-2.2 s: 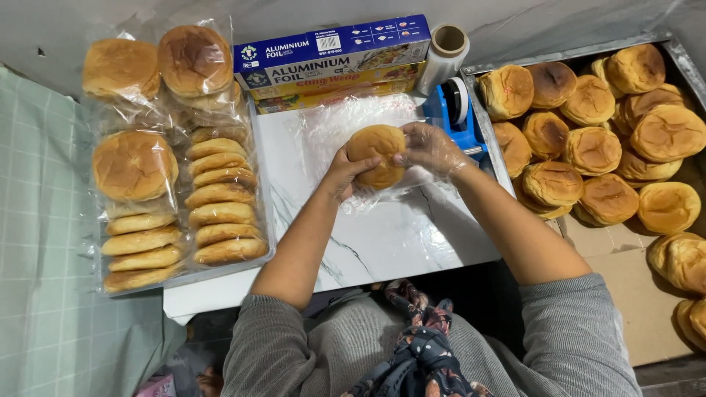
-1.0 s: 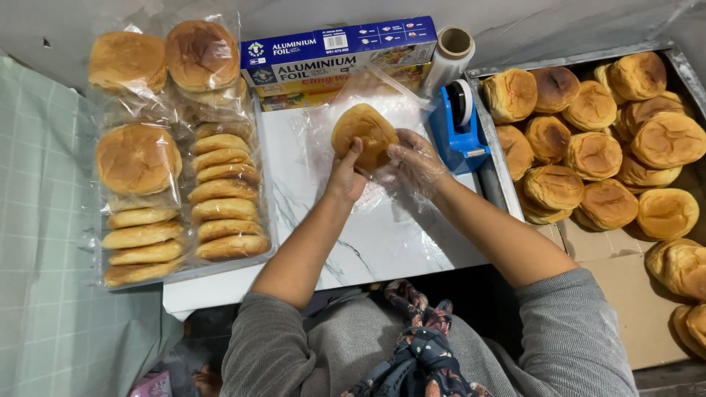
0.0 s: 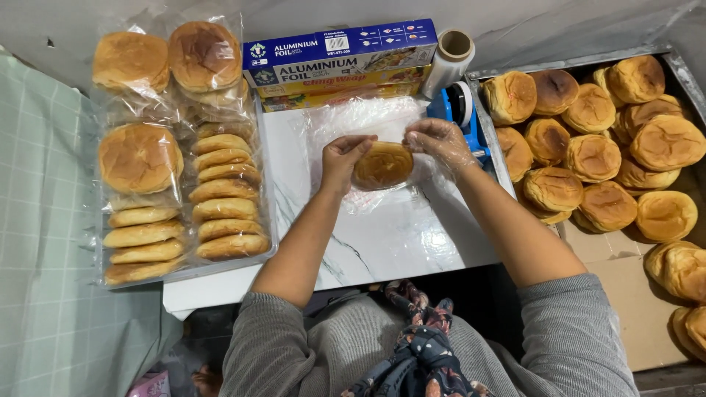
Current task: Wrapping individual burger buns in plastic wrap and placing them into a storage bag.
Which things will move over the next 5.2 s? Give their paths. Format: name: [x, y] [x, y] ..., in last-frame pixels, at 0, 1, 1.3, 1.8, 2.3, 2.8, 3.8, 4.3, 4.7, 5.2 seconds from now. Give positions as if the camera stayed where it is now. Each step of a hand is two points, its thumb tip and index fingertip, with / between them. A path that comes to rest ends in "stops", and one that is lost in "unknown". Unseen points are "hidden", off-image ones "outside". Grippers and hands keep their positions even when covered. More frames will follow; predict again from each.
burger bun in clear plastic bag: [383, 164] [387, 161] [378, 127] [380, 140] [381, 145] [383, 149] [395, 130] [383, 151] [367, 136] [325, 155]
left hand: [377, 141]/[371, 134] [355, 129]/[359, 134] [349, 128]/[356, 123] [352, 127]/[359, 147] [350, 131]/[344, 155] [359, 147]/[351, 161] [372, 144]/[343, 112] [387, 155]/[381, 144] [367, 135]/[355, 126] [317, 163]/[289, 129]
right hand: [406, 135]/[407, 127] [421, 122]/[417, 127] [421, 117]/[423, 121] [416, 119]/[421, 133] [410, 138]/[424, 145] [415, 153]/[425, 145] [397, 151]/[403, 139] [387, 154]/[389, 152] [408, 139]/[407, 137] [394, 163]/[395, 157]

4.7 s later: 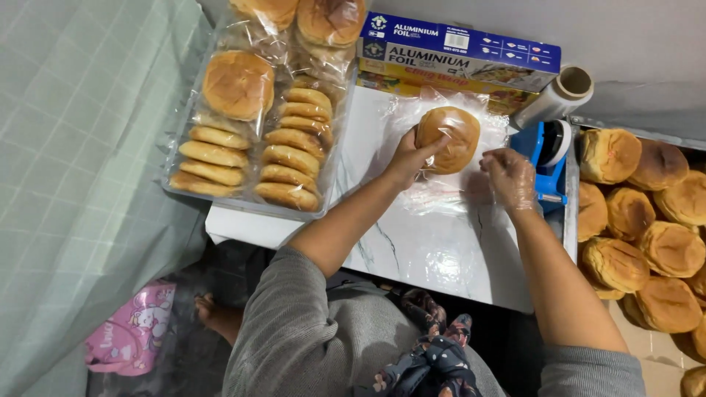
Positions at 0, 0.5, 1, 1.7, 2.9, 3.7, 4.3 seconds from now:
burger bun in clear plastic bag: [447, 140] [413, 140] [207, 94] [232, 72] stops
left hand: [451, 138]/[439, 126] [409, 144]/[391, 104] [199, 81]/[192, 50] [227, 61]/[215, 25] [300, 100]/[288, 71] [451, 160]/[459, 157] [463, 171]/[470, 158]
right hand: [483, 157]/[481, 155] [460, 175]/[462, 169] [457, 169]/[468, 170] [461, 173]/[469, 166] [463, 169]/[469, 170] [468, 189]/[469, 171] [472, 167]/[475, 165]

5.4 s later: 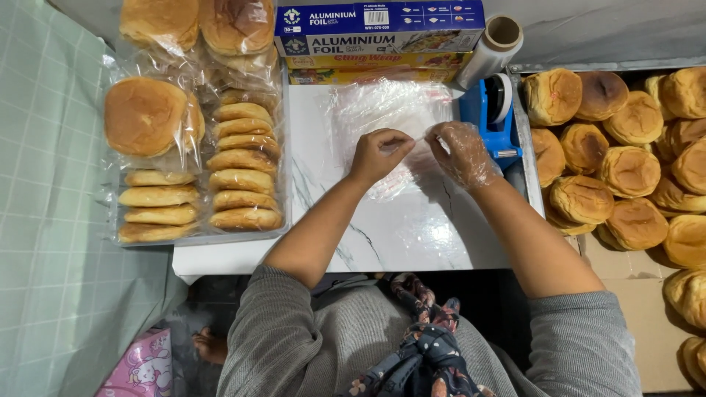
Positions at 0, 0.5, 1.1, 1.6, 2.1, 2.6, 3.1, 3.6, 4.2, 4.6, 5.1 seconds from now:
clear plastic bag: [397, 135] [398, 130] [400, 125] [414, 117] [434, 122] [441, 134] [463, 125] [443, 152] [445, 155] [443, 166] [443, 160]
left hand: [414, 145]/[412, 141] [399, 131]/[402, 129] [404, 132]/[408, 132] [428, 162]/[443, 147] [440, 189]/[460, 176] [444, 200]/[470, 184] [422, 152]/[420, 120] [394, 131]/[405, 115] [386, 129]/[397, 105] [398, 137]/[401, 103] [403, 131]/[411, 146]
right hand: [428, 135]/[428, 137] [419, 138]/[417, 140] [414, 144]/[401, 135] [439, 123]/[428, 103] [459, 115]/[451, 85] [449, 119]/[432, 94] [464, 113]/[446, 84] [421, 144]/[414, 102] [423, 148]/[415, 106] [413, 158]/[399, 123] [413, 161]/[402, 129]

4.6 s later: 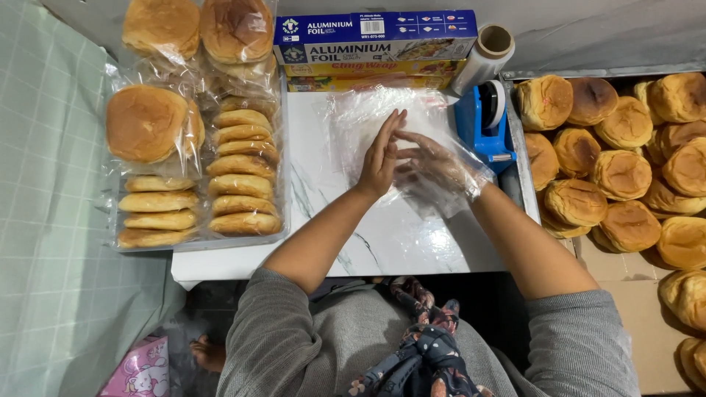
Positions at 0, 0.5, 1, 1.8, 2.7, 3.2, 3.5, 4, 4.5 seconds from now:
golden burger bun: [684, 243] [684, 243] [684, 243] [684, 243] [684, 243] outside [704, 234] outside [594, 92]
clear plastic bag: [439, 171] [438, 165] [454, 141] [463, 139] outside [704, 260] [705, 267] outside [605, 129]
left hand: [394, 143]/[397, 110] [399, 136]/[407, 152] [371, 127]/[378, 108] [365, 126]/[373, 107] [360, 120]/[370, 103] [368, 121]/[378, 105] [366, 122]/[377, 106] [362, 121]/[374, 105] [353, 121]/[365, 104]
right hand: [409, 163]/[395, 129] [410, 166]/[398, 135] [441, 144]/[433, 103] [488, 104]/[443, 100] outside [684, 223]/outside [680, 228]/outside [685, 219]/outside [574, 99]/[590, 82]

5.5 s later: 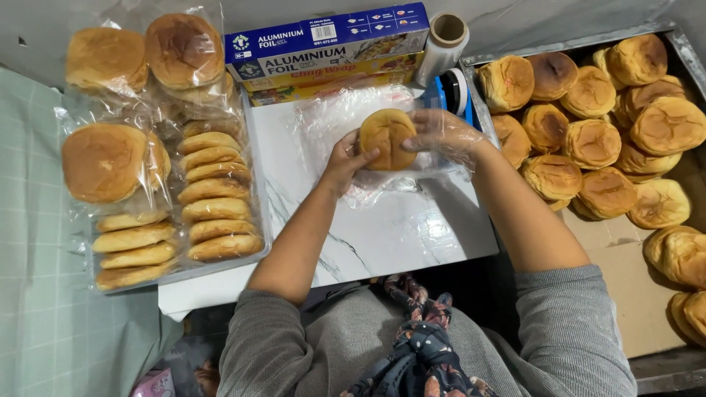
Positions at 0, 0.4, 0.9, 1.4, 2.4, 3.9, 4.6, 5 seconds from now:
golden burger bun: [388, 139] [382, 140] [375, 141] [369, 141] [361, 128] [370, 151] [364, 115] [366, 128]
clear plastic bag: [425, 141] [418, 143] [405, 142] [385, 140] [370, 113] [373, 142] [365, 117] [366, 127]
left hand: [382, 151]/[372, 125] [369, 143]/[365, 123] [381, 150]/[372, 134] [363, 134]/[364, 131] [358, 130]/[356, 118] [342, 121]/[347, 121] [328, 114]/[335, 115] [339, 119]/[339, 134]
right hand: [403, 147]/[397, 121] [398, 145]/[394, 115] [390, 143]/[392, 117] [404, 114]/[405, 117] [381, 131]/[381, 113] [402, 117]/[402, 118] [407, 104]/[410, 109] [399, 113]/[408, 127]

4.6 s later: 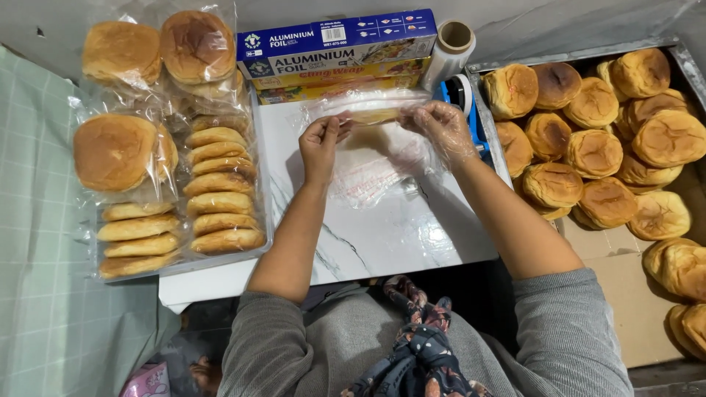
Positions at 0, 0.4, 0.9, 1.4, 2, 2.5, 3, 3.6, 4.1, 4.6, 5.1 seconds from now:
golden burger bun: [373, 117] [373, 129] [377, 130] [376, 131] [379, 125] [380, 128] [378, 151] [386, 169] [365, 132] [263, 149] [209, 163]
clear plastic bag: [373, 119] [373, 129] [377, 132] [376, 131] [379, 126] [380, 123] [381, 147] [390, 167] [364, 130] [264, 142] [210, 159]
left hand: [337, 115]/[343, 116] [346, 121]/[346, 135] [348, 137]/[343, 144] [346, 144]/[339, 126] [359, 134]/[348, 122] [372, 144]/[351, 110] [379, 158]/[377, 140] [387, 178]/[391, 157] [361, 133]/[359, 128] [273, 159]/[211, 107] [213, 168]/[193, 137]
right hand: [415, 108]/[417, 113] [406, 116]/[414, 131] [407, 135]/[419, 140] [394, 140]/[395, 134] [394, 140]/[384, 125] [389, 140]/[388, 125] [405, 119]/[413, 99] [402, 127]/[407, 127] [410, 156]/[399, 141] [385, 151]/[392, 147] [386, 149]/[391, 151]

